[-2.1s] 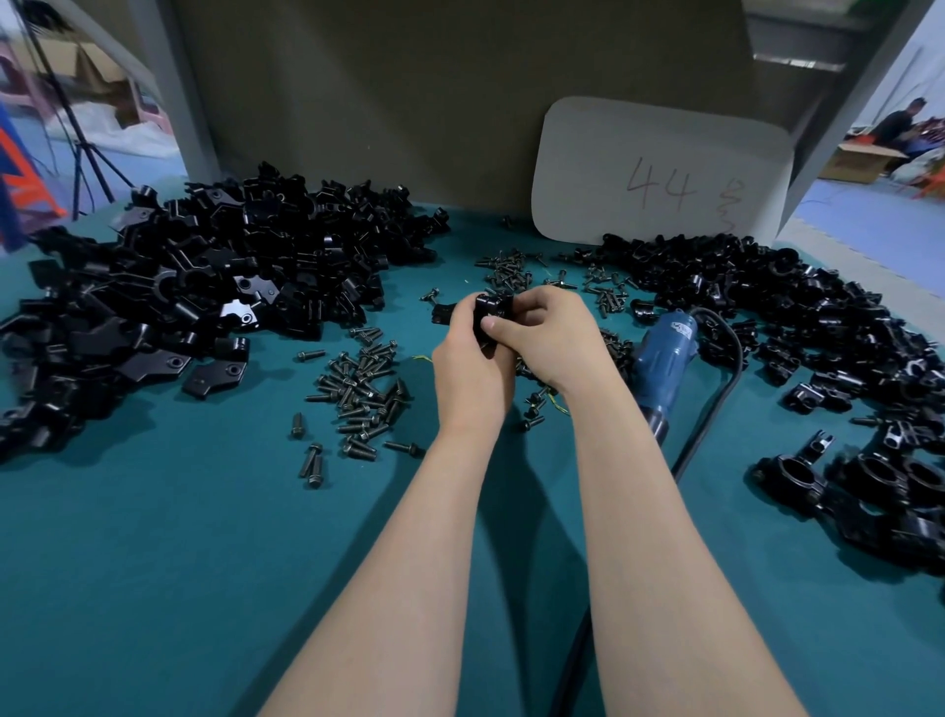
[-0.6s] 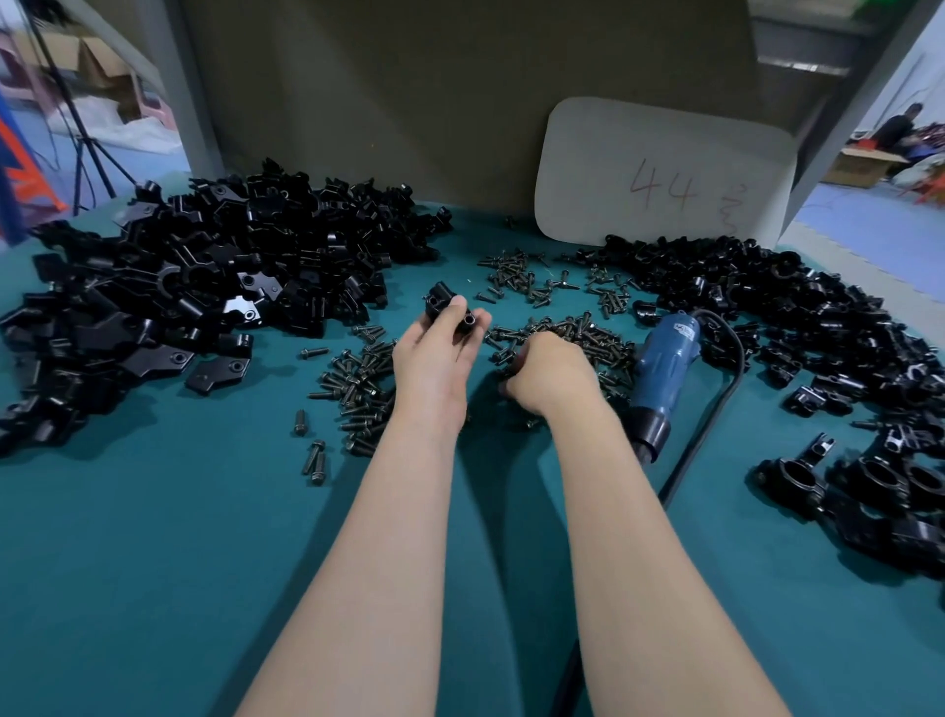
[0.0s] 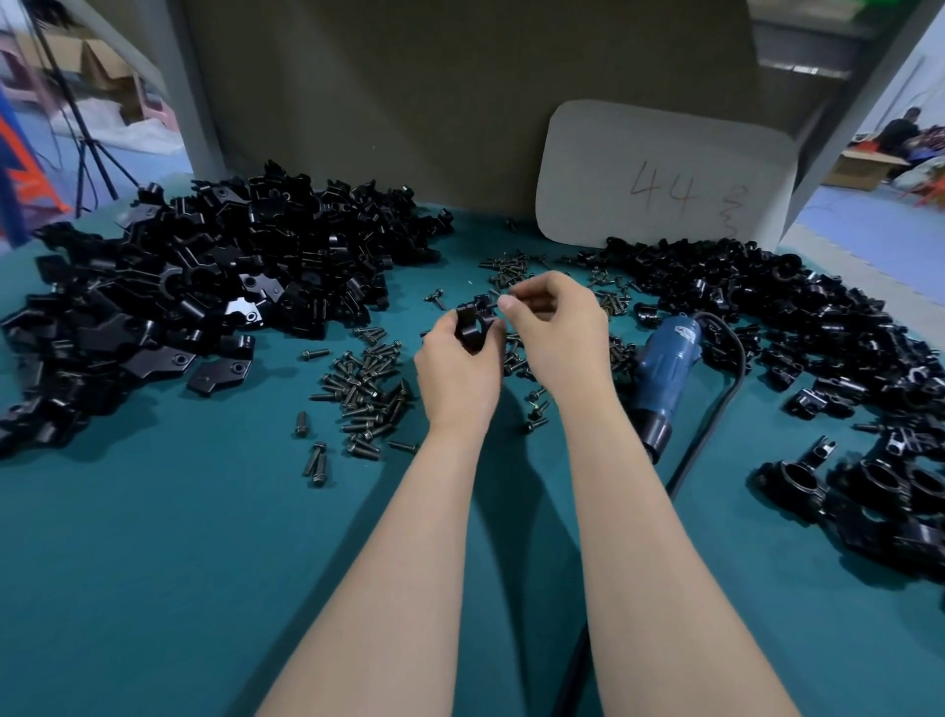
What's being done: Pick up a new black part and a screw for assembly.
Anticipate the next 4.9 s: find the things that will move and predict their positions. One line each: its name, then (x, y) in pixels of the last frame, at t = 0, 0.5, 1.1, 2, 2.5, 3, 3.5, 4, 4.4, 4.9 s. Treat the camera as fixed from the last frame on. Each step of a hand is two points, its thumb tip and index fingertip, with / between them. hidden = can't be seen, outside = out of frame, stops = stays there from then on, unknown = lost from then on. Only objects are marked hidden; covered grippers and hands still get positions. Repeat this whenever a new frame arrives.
black ring clamp assembly: (471, 325) (480, 330) (479, 330) (456, 326) (462, 322) (456, 319) (453, 321) (453, 326) (460, 326) (452, 327)
left hand: (497, 311)/(487, 316) (501, 311)/(496, 329) (487, 325)/(482, 339) (474, 320)/(472, 323) (483, 319)/(474, 319) (482, 321)/(480, 319) (475, 320)/(469, 318) (480, 325)/(469, 324) (476, 317)/(470, 326) (469, 319)/(468, 324)
right hand: (506, 293)/(508, 292) (494, 305)/(501, 306) (501, 297)/(502, 320) (513, 421)/(526, 413) (512, 324)/(508, 325) (499, 325)/(495, 322) (488, 321)/(482, 321) (487, 325)/(493, 341) (516, 282)/(515, 323) (610, 375)/(686, 342)

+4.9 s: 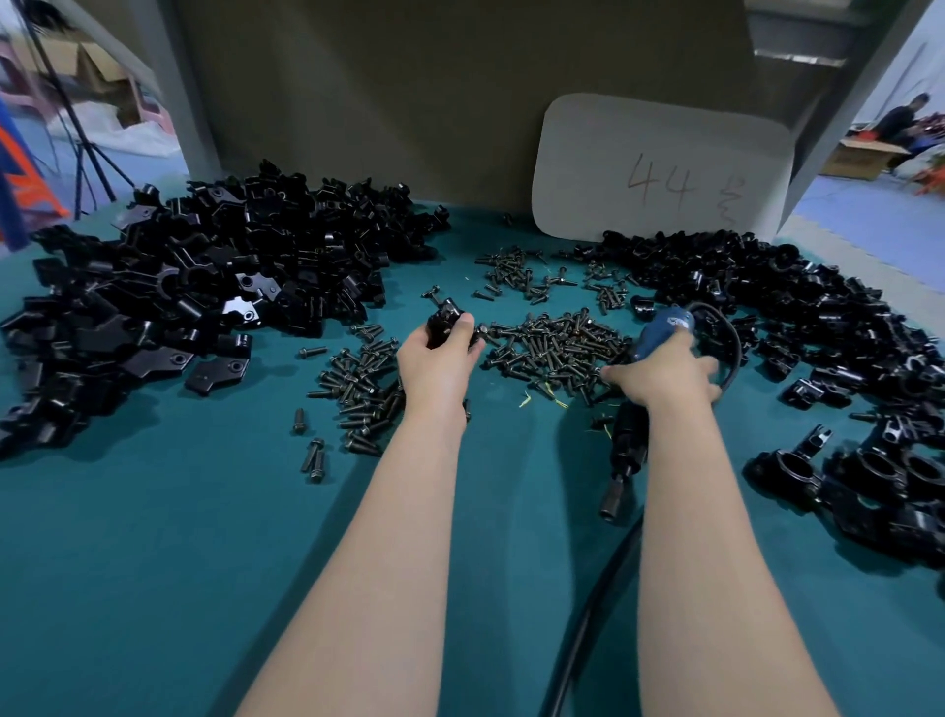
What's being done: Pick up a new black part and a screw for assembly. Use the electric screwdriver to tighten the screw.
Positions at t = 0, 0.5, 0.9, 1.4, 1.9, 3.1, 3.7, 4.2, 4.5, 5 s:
black ring clamp assembly: (447, 322) (451, 325) (457, 331) (459, 331) (459, 332) (458, 332) (458, 332) (465, 347) (470, 337) (452, 323)
blue electric screwdriver: (647, 387) (655, 306) (645, 325) (640, 318) (655, 329) (650, 325) (650, 320) (659, 314) (675, 313) (678, 316)
left hand: (464, 314)/(463, 319) (468, 315)/(453, 331) (475, 328)/(458, 335) (475, 330)/(456, 337) (473, 332)/(456, 344) (472, 331)/(450, 336) (472, 330)/(448, 339) (484, 344)/(459, 364) (493, 332)/(466, 348) (445, 305)/(466, 322)
right hand: (606, 368)/(681, 334) (655, 273)/(667, 279) (667, 272)/(656, 296) (702, 263)/(665, 281) (706, 286)/(680, 311) (683, 286)/(666, 306) (683, 282)/(665, 297) (708, 270)/(681, 278) (729, 268)/(699, 276) (735, 269)/(702, 279)

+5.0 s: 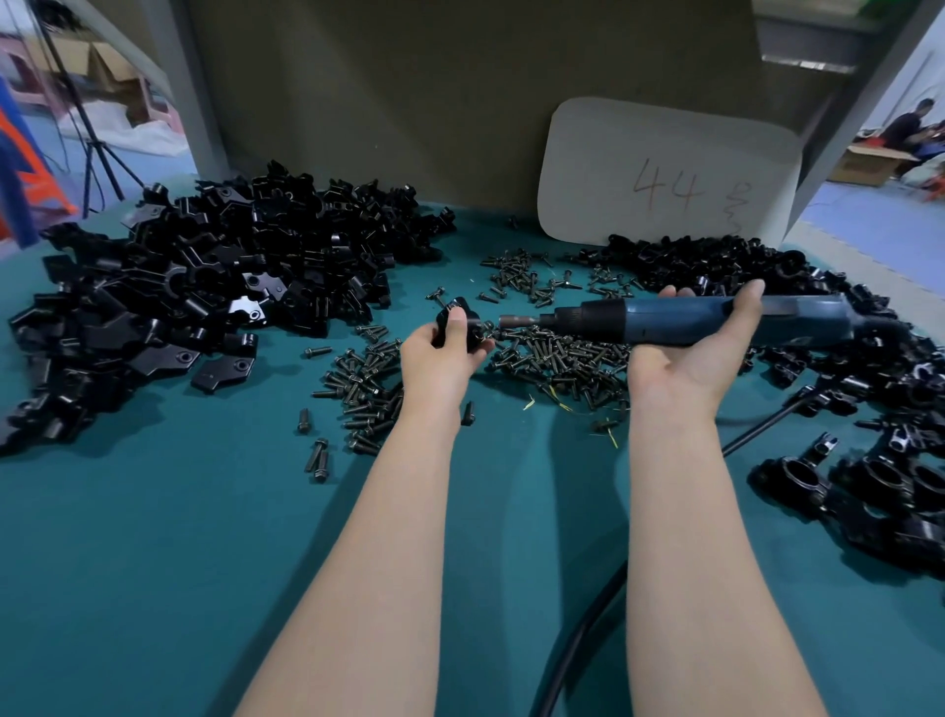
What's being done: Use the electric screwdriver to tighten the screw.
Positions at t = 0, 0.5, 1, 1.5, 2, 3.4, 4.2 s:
blue electric screwdriver: (685, 321) (684, 317) (679, 311) (685, 315) (681, 311) (691, 329) (578, 375)
left hand: (451, 307)/(472, 324) (467, 295)/(477, 308) (467, 302)/(473, 316) (474, 297)/(477, 319) (449, 294)/(471, 320) (480, 309)/(479, 323) (460, 309)/(468, 319)
right hand: (743, 275)/(709, 284) (742, 271)/(710, 282) (739, 264)/(705, 274) (744, 268)/(711, 280) (739, 265)/(708, 274) (745, 275)/(715, 296) (563, 336)/(626, 313)

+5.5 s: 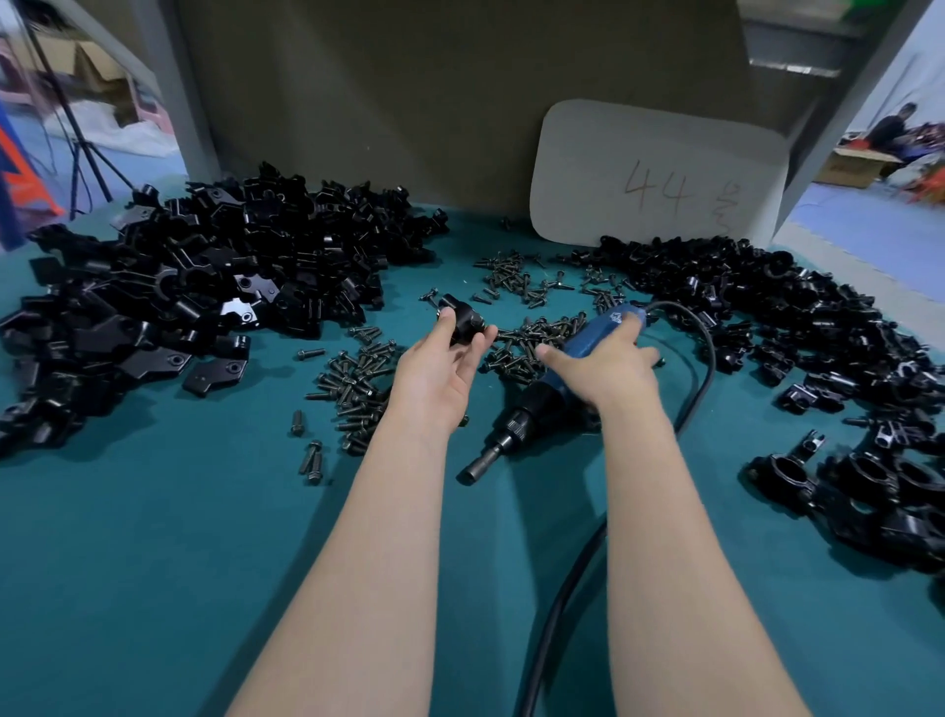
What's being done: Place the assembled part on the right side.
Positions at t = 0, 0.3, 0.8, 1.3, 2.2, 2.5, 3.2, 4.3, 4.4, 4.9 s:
black ring clamp assembly: (461, 319) (461, 321) (433, 322) (439, 325) (443, 326) (442, 326) (443, 327) stops
blue electric screwdriver: (569, 375) (588, 348) (606, 346) (602, 361) (611, 338) (612, 346) (616, 328) (666, 315) (665, 312) (667, 304)
left hand: (455, 312)/(468, 325) (466, 319)/(470, 323) (444, 314)/(436, 318) (449, 318)/(445, 319) (454, 319)/(438, 321) (455, 318)/(443, 320) (455, 320)/(438, 320) (469, 319)/(468, 337) stops
right hand: (543, 343)/(633, 315) (580, 322)/(619, 327) (591, 309)/(607, 312) (593, 303)/(607, 318) (640, 265)/(637, 293) (644, 274)/(636, 299) (631, 264)/(635, 276) (701, 264)/(703, 296) (695, 262)/(698, 292) (686, 264)/(697, 286)

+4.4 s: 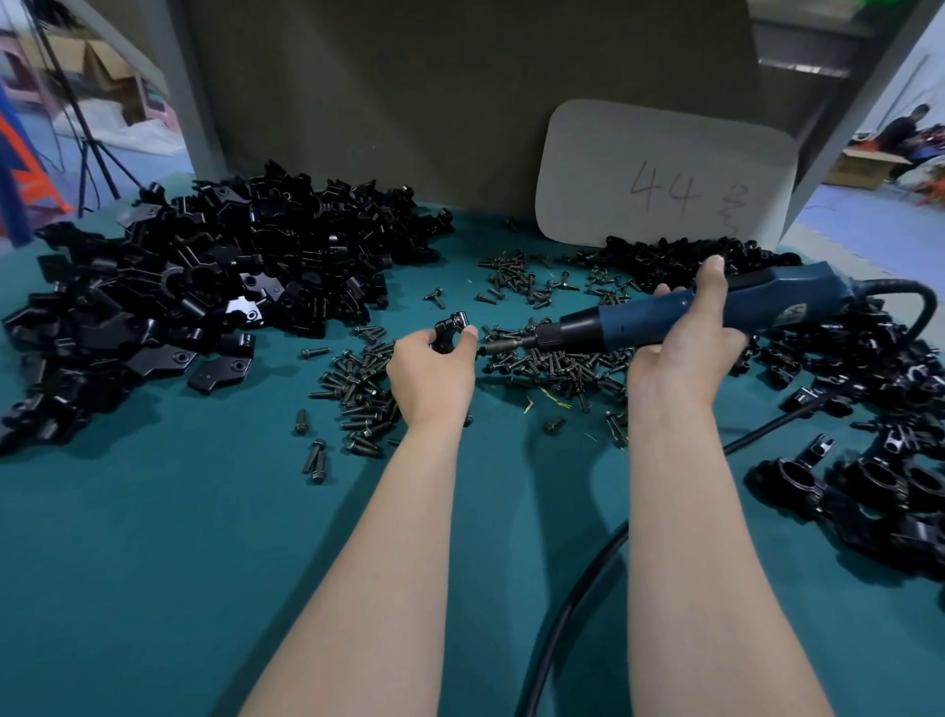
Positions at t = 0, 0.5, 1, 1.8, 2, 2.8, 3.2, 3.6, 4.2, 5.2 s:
black ring clamp assembly: (450, 331) (453, 330) (454, 330) (458, 336) (466, 343) (468, 344) (466, 343) (467, 343) (486, 402) (514, 635)
blue electric screwdriver: (672, 313) (674, 305) (674, 297) (684, 277) (687, 256) (675, 253) (674, 252) (672, 252) (733, 251) (648, 416)
left hand: (472, 318)/(469, 338) (473, 316)/(468, 337) (472, 316)/(469, 334) (471, 327)/(463, 349) (480, 326)/(469, 357) (477, 338)/(465, 361) (476, 334)/(463, 360) (481, 338)/(467, 360) (460, 350)/(456, 380) (553, 377)/(524, 399)
right hand: (703, 263)/(705, 293) (694, 265)/(705, 288) (689, 258)/(707, 278) (712, 232)/(722, 233) (696, 210)/(702, 205) (671, 208)/(695, 199) (666, 209)/(696, 199) (664, 212)/(690, 200) (777, 179)/(729, 167) (642, 377)/(697, 354)

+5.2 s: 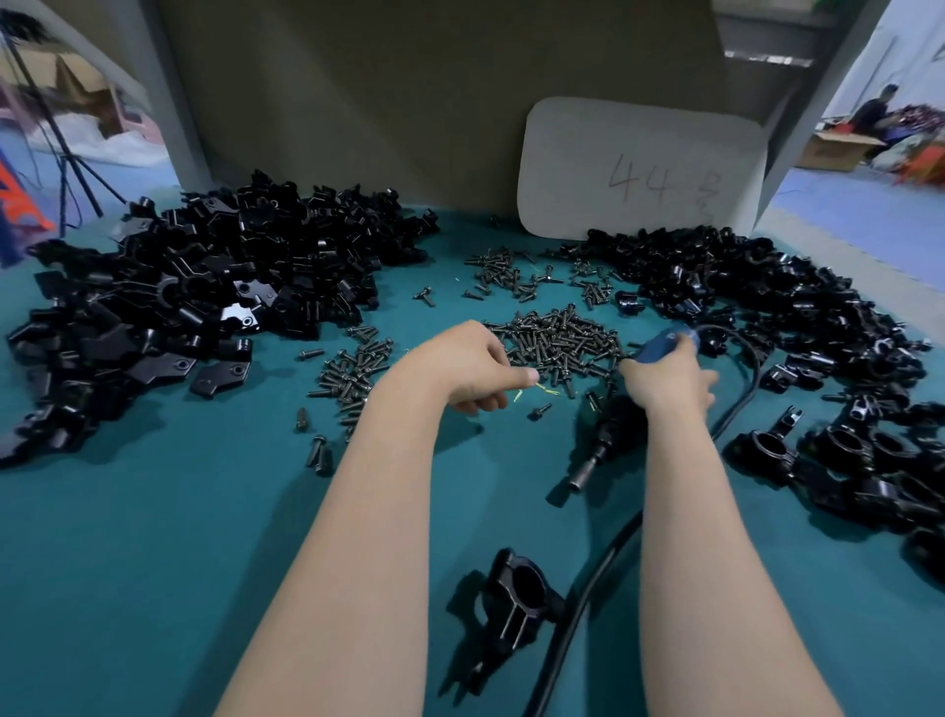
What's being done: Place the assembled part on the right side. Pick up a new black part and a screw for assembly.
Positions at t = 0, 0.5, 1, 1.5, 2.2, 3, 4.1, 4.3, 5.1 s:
black ring clamp assembly: (512, 606) (483, 589) (734, 360) (781, 417) hidden hidden hidden hidden hidden
black angled bracket: hidden hidden hidden hidden hidden (461, 270) (635, 282) (630, 298) (619, 290)
small black clamp piece: hidden hidden hidden hidden hidden hidden (714, 314) (710, 316) (707, 274)
left hand: (539, 366)/(512, 388) (502, 350)/(487, 390) (584, 309)/(587, 334) (780, 386)/(753, 406) (388, 249)/(399, 246) (453, 265)/(444, 229) (650, 291)/(655, 282) (634, 297)/(594, 259) (619, 280)/(605, 279)
right hand: (624, 362)/(675, 339) (434, 572)/(491, 550) (712, 346)/(726, 327) (792, 412)/(783, 395) (430, 304)/(419, 286) (478, 244)/(482, 258) (698, 306)/(710, 337) (687, 310)/(700, 333) (693, 250)/(710, 255)

